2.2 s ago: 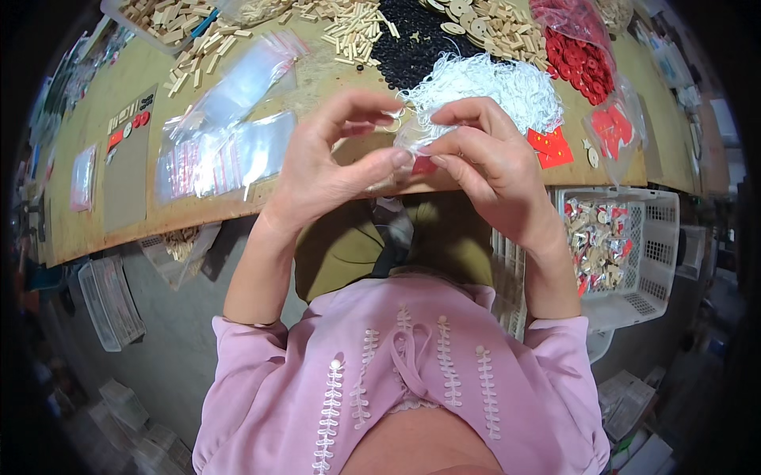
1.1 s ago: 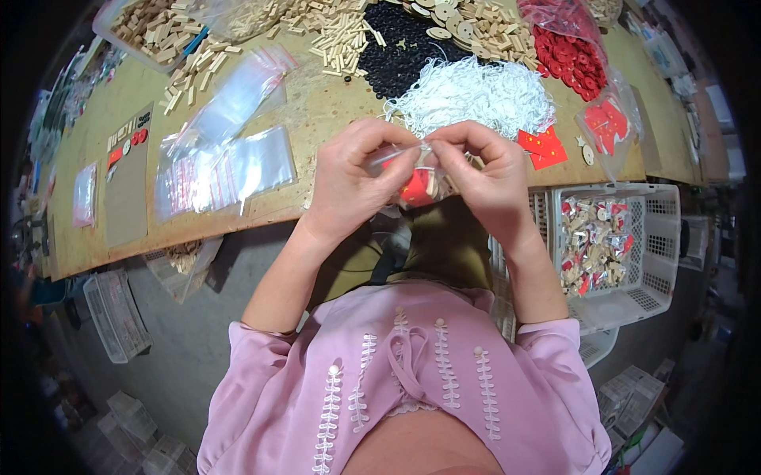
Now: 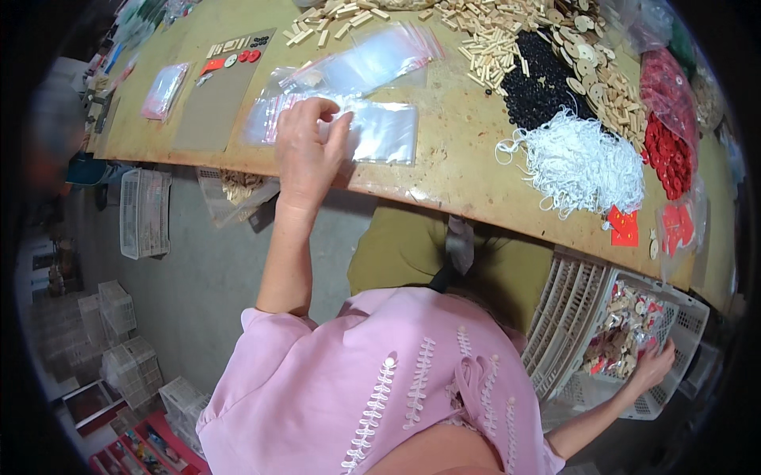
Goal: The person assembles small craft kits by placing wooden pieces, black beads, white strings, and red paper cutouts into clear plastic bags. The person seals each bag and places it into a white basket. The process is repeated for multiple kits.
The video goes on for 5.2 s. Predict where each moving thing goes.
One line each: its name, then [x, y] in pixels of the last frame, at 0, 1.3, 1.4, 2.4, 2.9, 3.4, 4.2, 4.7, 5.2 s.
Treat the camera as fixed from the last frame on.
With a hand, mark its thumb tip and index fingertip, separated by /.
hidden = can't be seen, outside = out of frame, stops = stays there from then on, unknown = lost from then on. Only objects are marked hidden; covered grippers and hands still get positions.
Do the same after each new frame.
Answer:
clear zip bag: [371, 131] [470, 154] [473, 156] [471, 172] [479, 171] [482, 163] [423, 145] [428, 117] [441, 115]
pair of long wooden blocks: hidden hidden hidden hidden hidden hidden hidden [407, 54] [446, 127]
left hand: [342, 115]/[333, 113] [438, 152]/[439, 146] [439, 157]/[441, 151] [462, 176]/[457, 173] [469, 185]/[465, 183] [467, 202]/[467, 195] [344, 40]/[317, 41] [399, 61]/[398, 43] [423, 96]/[437, 60]
right hand: [663, 342]/[670, 340] [510, 177]/[495, 178] [511, 171]/[493, 175] [475, 179]/[476, 193] [480, 178]/[479, 192] [499, 175]/[493, 188] [432, 124]/[423, 116] [453, 103]/[447, 94] [454, 104]/[445, 101]

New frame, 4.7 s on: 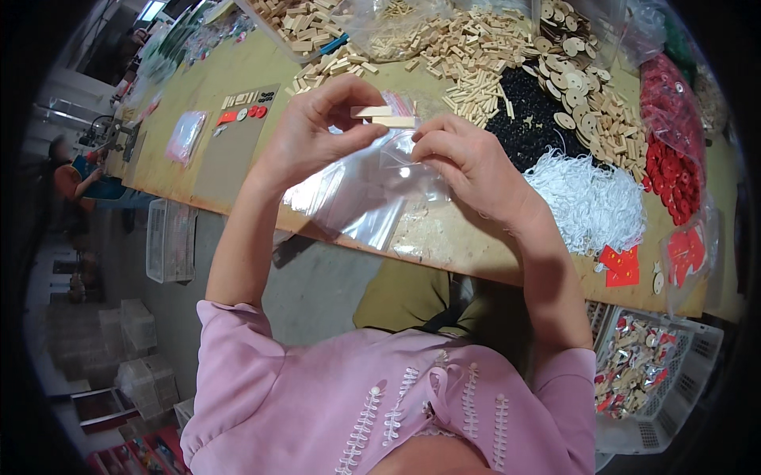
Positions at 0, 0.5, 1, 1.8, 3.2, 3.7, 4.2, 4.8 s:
clear zip bag: [410, 176] [423, 176] [422, 188] [433, 156] [429, 194] [433, 175] [433, 159] [431, 161]
pair of long wooden blocks: [384, 116] [419, 189] [430, 213] [435, 175] [441, 223] [444, 206] [437, 185] [435, 187]
short wooden blocks: hidden hidden hidden [433, 96] [439, 205] [446, 189] [438, 168] [438, 171]
few thin wooden dowels: hidden hidden hidden hidden [438, 82] [431, 72] [423, 94] [427, 109]
left hand: [378, 124]/[376, 107] [393, 163]/[408, 123] [411, 68]/[403, 56] [424, 97]/[433, 94] [445, 60]/[451, 65] [431, 62]/[446, 61] [420, 81]/[434, 80] [429, 84]/[445, 86]
right hand: [431, 161]/[423, 154] [427, 165]/[418, 163] [423, 169]/[415, 166] [444, 142]/[438, 138] [436, 163]/[427, 163] [447, 146]/[439, 144] stops

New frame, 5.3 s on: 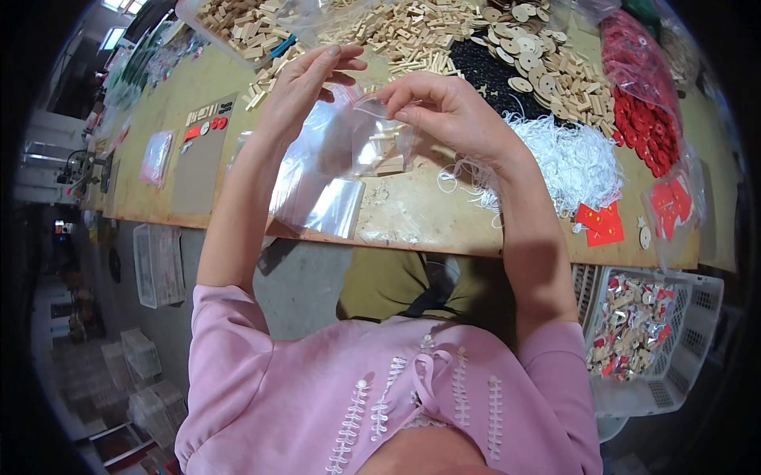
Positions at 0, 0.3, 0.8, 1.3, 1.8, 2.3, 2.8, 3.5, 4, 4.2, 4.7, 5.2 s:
clear zip bag: [383, 140] [384, 159] [466, 237] [482, 229] [489, 226] [490, 227] [489, 226] [488, 223] [461, 178] [445, 181] [456, 182] [546, 231]
pair of long wooden blocks: [389, 165] [371, 178] hidden hidden hidden hidden hidden hidden hidden hidden hidden hidden
few thin wooden dowels: [383, 140] [373, 152] hidden hidden hidden hidden hidden hidden hidden hidden hidden hidden
handful of black beads: hidden hidden hidden [476, 78] [459, 79] [456, 106] [453, 115] [448, 117] [427, 133] [427, 152] [453, 184] [530, 238]
left hand: [338, 47]/[360, 51] [383, 57]/[387, 53] [480, 61]/[477, 47] [482, 86]/[485, 72] [454, 58]/[478, 68] [441, 85]/[480, 86] [443, 99]/[478, 96] [439, 94]/[470, 98] [392, 90]/[442, 97] [382, 108]/[439, 114] [386, 118]/[462, 134] [530, 84]/[526, 73]
right hand: [399, 115]/[392, 117] [388, 135]/[376, 133] [505, 242]/[498, 239] [518, 238]/[513, 235] [525, 234]/[520, 232] [528, 236]/[521, 230] [530, 234]/[524, 231] [522, 232]/[518, 229] [468, 216]/[470, 200] [437, 210]/[445, 194] [448, 214]/[450, 200] [546, 251]/[555, 243]

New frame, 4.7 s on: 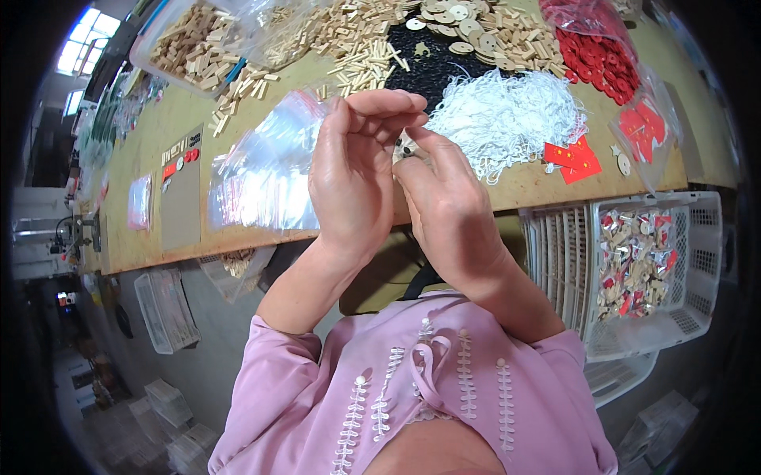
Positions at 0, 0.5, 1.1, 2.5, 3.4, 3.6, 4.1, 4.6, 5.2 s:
clear zip bag: [409, 148] [510, 173] [524, 178] [494, 189] [556, 183] [557, 175] [546, 147] stops
handful of black beads: [407, 151] [495, 183] [517, 184] hidden hidden hidden hidden hidden hidden
round wooden disc: hidden hidden [446, 40] hidden [556, 192] [557, 183] [545, 157] stops
small wooden block: hidden hidden hidden hidden hidden hidden hidden [514, 61] [567, 112]
left hand: [326, 104]/[396, 99] [466, 46]/[460, 37] [449, 43]/[446, 40] [477, 165]/[482, 155] [511, 57]/[504, 49] [516, 49]/[513, 44] [533, 69]/[536, 64] [507, 67]/[503, 58] [555, 115]/[567, 103]
right hand: [409, 180]/[407, 167] [516, 193]/[521, 181] [539, 190]/[540, 180] [507, 182]/[504, 179] [573, 193]/[579, 185] [576, 183]/[581, 174] [566, 163]/[563, 159] [566, 165]/[567, 158] [567, 156]/[565, 150]

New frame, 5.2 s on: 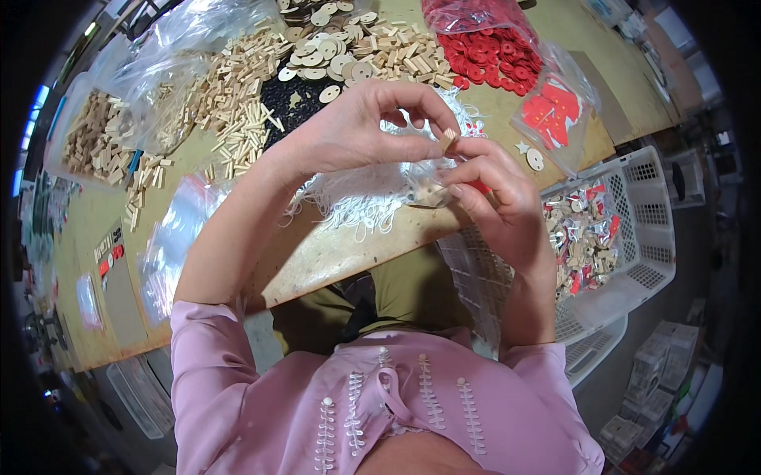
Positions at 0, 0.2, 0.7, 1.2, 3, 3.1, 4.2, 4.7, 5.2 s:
clear zip bag: [430, 185] [430, 183] [430, 188] [428, 190] [460, 187] [461, 186] [375, 281] [370, 246] [373, 246]
small wooden block: [448, 139] [432, 182] hidden hidden hidden hidden hidden hidden hidden
small flat wooden pieces: hidden hidden hidden [413, 79] [463, 185] [464, 185] hidden hidden hidden
red plastic discs: hidden hidden hidden hidden [460, 61] [461, 60] hidden [380, 247] [379, 249]
red paper flag: [457, 177] [457, 177] [457, 177] [457, 177] [457, 177] [457, 177] [457, 177] [456, 176] [484, 167]
left hand: [434, 147]/[448, 128] [408, 97]/[418, 85] [425, 71]/[416, 63] [404, 84]/[415, 76] [462, 69]/[453, 56] [463, 68]/[454, 57] [361, 278]/[346, 263] [353, 260]/[338, 255] [359, 255]/[348, 252]
right hand: [458, 185]/[454, 180] [459, 191]/[454, 185] [457, 199]/[458, 189] [458, 200]/[457, 192] [476, 205]/[478, 195] [476, 204]/[479, 194] [383, 273]/[379, 269] [494, 175]/[498, 161] [489, 161]/[492, 158]

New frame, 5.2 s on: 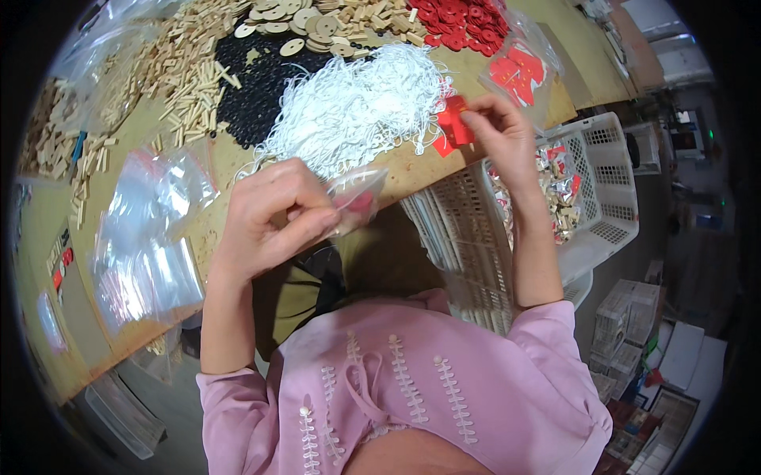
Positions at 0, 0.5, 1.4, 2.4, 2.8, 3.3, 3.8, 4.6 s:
clear zip bag: [352, 201] [364, 209] [331, 248] [325, 279] [345, 264] [332, 254] [318, 264] [312, 259]
red paper flag: [458, 121] [372, 185] [324, 268] [316, 289] [348, 280] [330, 257] [311, 273] [306, 269]
white string: hidden hidden [241, 182] [241, 182] [250, 172] [235, 193] [307, 257] hidden
left hand: [337, 212]/[323, 210] [359, 232]/[340, 220] [344, 241]/[322, 231] [328, 281]/[308, 274] [250, 184]/[240, 177] [233, 215]/[225, 203] [323, 297]/[306, 275] [298, 267]/[296, 251]
right hand: [462, 115]/[465, 112] [392, 169]/[386, 152] [348, 225]/[346, 224] [353, 271]/[339, 267] [376, 263]/[364, 259] [357, 258]/[351, 256] [338, 280]/[318, 271] [335, 259]/[324, 257]

